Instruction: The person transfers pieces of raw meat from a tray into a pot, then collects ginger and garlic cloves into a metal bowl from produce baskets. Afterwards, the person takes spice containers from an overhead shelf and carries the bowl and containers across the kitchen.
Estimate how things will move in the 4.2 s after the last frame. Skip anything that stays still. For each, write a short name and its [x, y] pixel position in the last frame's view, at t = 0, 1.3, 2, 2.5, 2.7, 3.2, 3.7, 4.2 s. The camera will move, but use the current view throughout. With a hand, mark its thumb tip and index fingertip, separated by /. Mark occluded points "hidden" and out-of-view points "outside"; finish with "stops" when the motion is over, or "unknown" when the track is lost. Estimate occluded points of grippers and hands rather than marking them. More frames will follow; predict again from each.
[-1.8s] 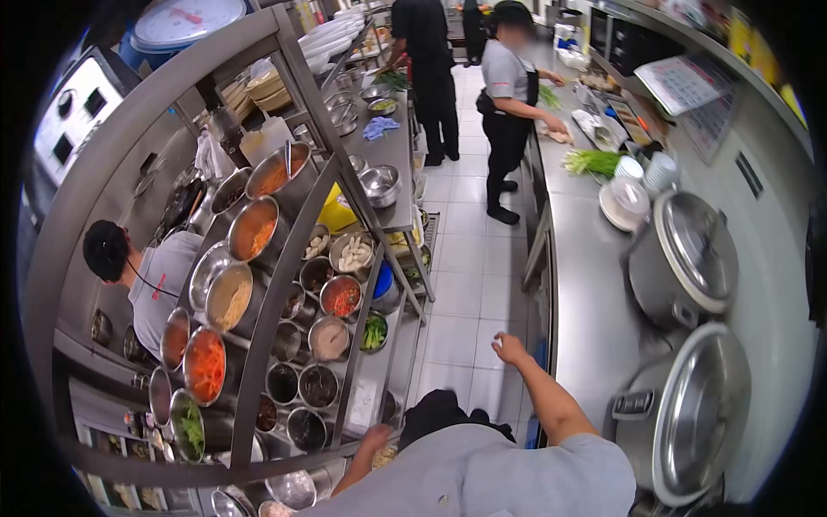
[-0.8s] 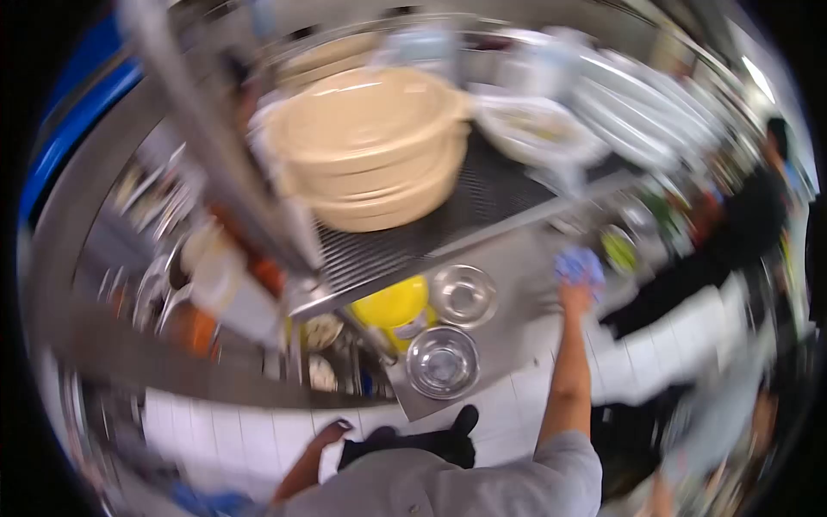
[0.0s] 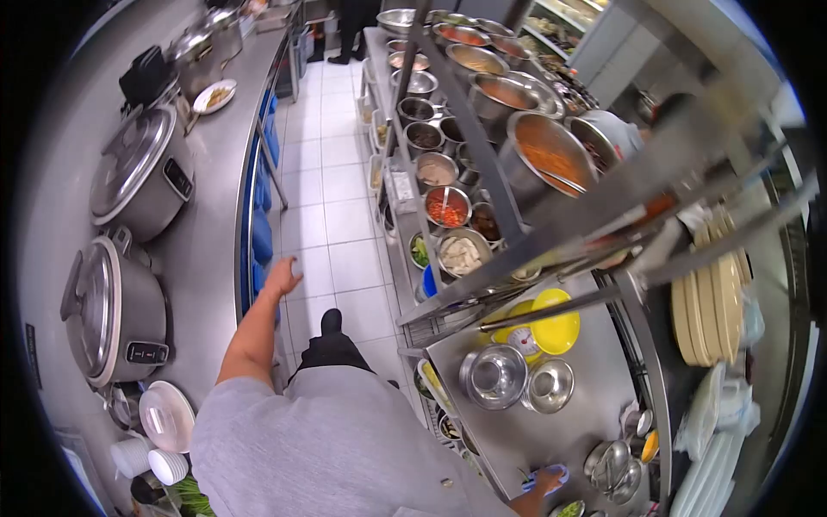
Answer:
ginger root: hidden hidden hidden hidden hidden hidden [411, 141] [330, 120]
left hand: [301, 275]/[293, 257] [246, 152]/[242, 159] [305, 119]/[303, 122] [322, 142]/[321, 141] [332, 137]/[332, 136] [339, 135]/[339, 135] [338, 135]/[338, 135] [322, 118]/[327, 121]
right hand: [550, 468]/[560, 473] [357, 191]/[362, 194] [339, 129]/[341, 135] [334, 133]/[334, 135] [335, 124]/[335, 125] [378, 127]/[380, 124] [409, 143]/[415, 143] [339, 118]/[339, 119]

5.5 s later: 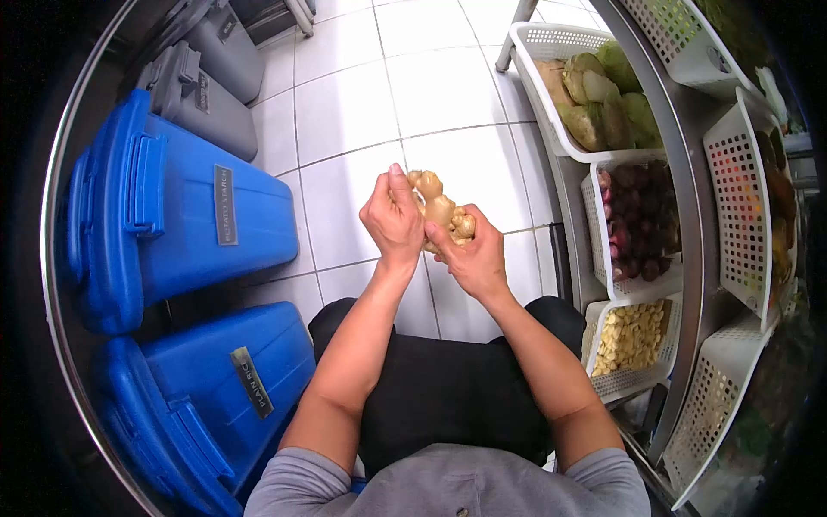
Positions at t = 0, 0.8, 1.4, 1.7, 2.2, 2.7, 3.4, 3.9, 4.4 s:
ginger root: [439, 209] [456, 229] [461, 236] [460, 225] [452, 210] [436, 189] [464, 238] [451, 223] [479, 197]
left hand: [401, 168]/[404, 189] [432, 194]/[418, 210] [451, 205]/[430, 227] [440, 187]/[426, 213] [428, 179]/[418, 205] [416, 162]/[433, 196] [455, 191]/[438, 232] [433, 182]/[429, 224] [421, 178]/[426, 214]
right hand: [428, 224]/[445, 229] [460, 240]/[463, 230] [452, 244]/[458, 236] [451, 228]/[464, 226] [466, 197]/[484, 207] [508, 176]/[486, 195] [447, 236]/[451, 245] [444, 223]/[457, 225] [479, 198]/[490, 208]

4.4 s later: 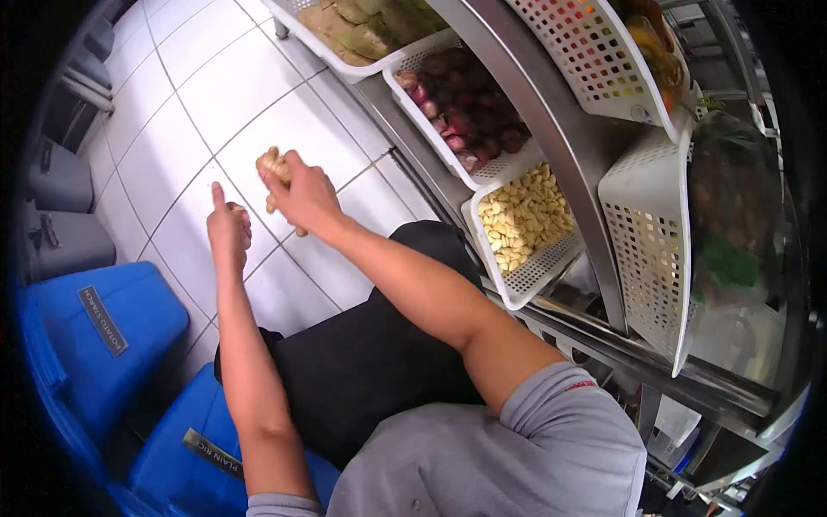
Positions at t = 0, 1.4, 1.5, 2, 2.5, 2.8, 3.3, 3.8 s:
ginger root: [275, 172] [244, 195] [253, 197] [253, 190] [290, 201] [292, 201] [276, 202] [340, 412]
left hand: [222, 187]/[242, 216] [214, 189]/[244, 178] [227, 192]/[256, 181] [243, 208]/[262, 166] [252, 198]/[299, 157] [256, 201]/[293, 164] [232, 194]/[275, 158] [241, 411]/[290, 357]
right hand: [265, 175]/[286, 175] [316, 115]/[308, 116] [307, 125]/[308, 111] [270, 184]/[261, 155] [504, 172]/[510, 162] [503, 227]/[516, 230] [504, 226]/[524, 218] [525, 309]/[527, 273]

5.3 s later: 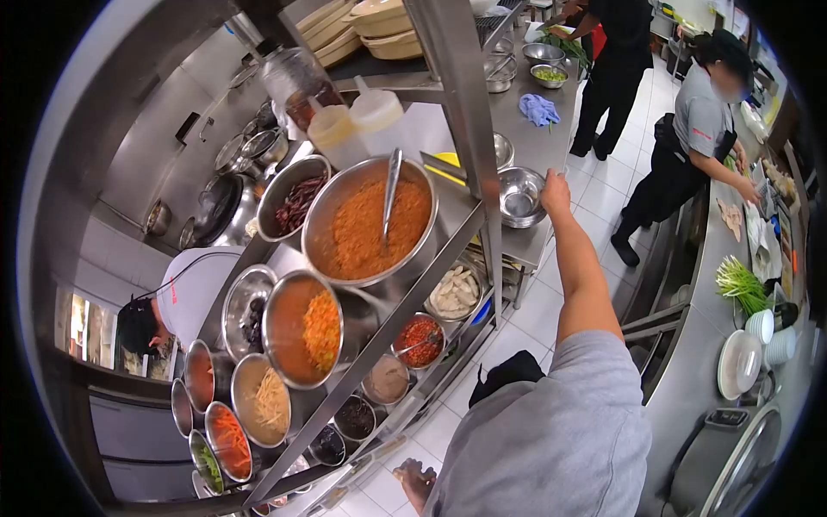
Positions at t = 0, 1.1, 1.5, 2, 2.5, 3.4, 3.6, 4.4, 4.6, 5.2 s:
ginger root: [408, 476] [439, 460] [430, 449] [431, 439] [405, 481] [397, 502] [404, 500] [395, 500] [399, 508] [387, 496]
small metal bowl: [519, 195] [518, 194] [522, 154] [544, 179] [550, 333] [397, 502] [403, 500] [397, 499] [401, 507] [389, 495]
left hand: [409, 468]/[409, 461] [432, 457]/[437, 451] [430, 448]/[432, 441] [442, 439]/[436, 430] [413, 483]/[404, 475] outside outside outside outside/[414, 515] [400, 500]/[403, 500]
right hand: [541, 187]/[551, 176] [534, 179]/[542, 169] [549, 164]/[546, 159] [563, 185]/[562, 172] [554, 326]/[554, 312] [389, 493]/[390, 491] [390, 492]/[392, 489] [385, 493]/[387, 489] [391, 498]/[394, 494] [376, 433]/[375, 428]

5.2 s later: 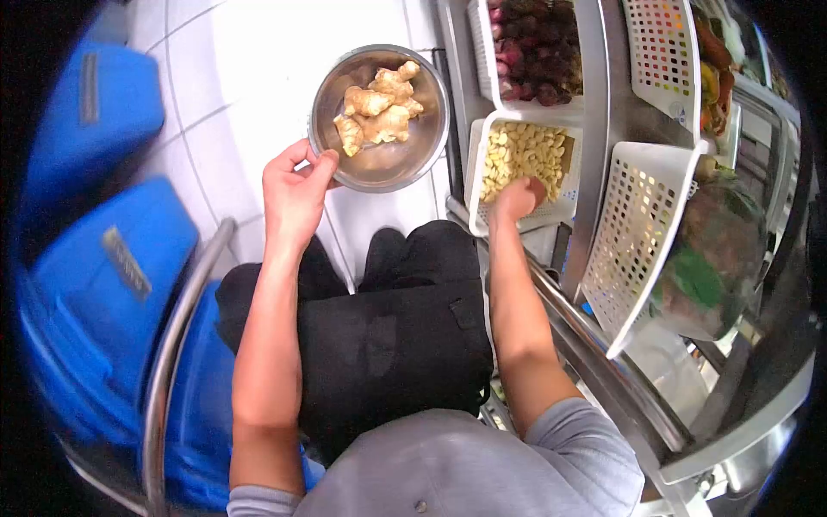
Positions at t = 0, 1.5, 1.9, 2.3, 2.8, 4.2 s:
ginger root: [380, 109] [417, 97] [412, 89] [410, 85] [408, 90] [414, 99]
small metal bowl: [380, 119] [415, 103] [417, 99] [405, 94] [402, 96] [406, 107]
handful of peeled garlic cloves: hidden [542, 180] [387, 121] [379, 110] [383, 115] [386, 128]
left hand: [332, 152]/[330, 169] [362, 117]/[347, 137] [366, 116]/[345, 138] [351, 113]/[340, 131] [348, 112]/[337, 132] [349, 122]/[339, 139]
right hand: [528, 174]/[534, 178] [534, 159]/[543, 169] [427, 114]/[431, 109] [540, 170]/[541, 169] [485, 174]/[527, 172] [508, 151]/[527, 153]

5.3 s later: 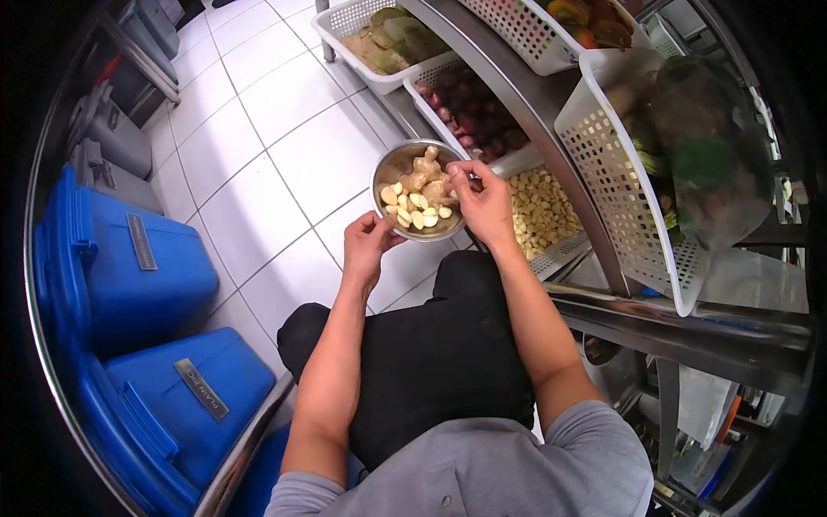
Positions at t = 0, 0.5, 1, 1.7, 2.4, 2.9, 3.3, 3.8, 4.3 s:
ginger root: [428, 178] [419, 174] [424, 178] [416, 173] [374, 167] hidden hidden hidden hidden
small metal bowl: [423, 190] [415, 185] [419, 188] [415, 184] [385, 186] hidden hidden hidden hidden
handful of peeled garlic cloves: [413, 209] [406, 206] [408, 209] [408, 204] [389, 213] [121, 127] hidden hidden hidden
left hand: [393, 217]/[390, 231] [387, 213]/[384, 224] [388, 213]/[386, 226] [387, 211]/[385, 227] [369, 246]/[376, 260] unknown
right hand: [450, 174]/[451, 169] [554, 194]/[556, 190] [500, 208]/[510, 198] [512, 208]/[513, 200] [492, 181]/[451, 190] [487, 265]/[470, 274] unknown

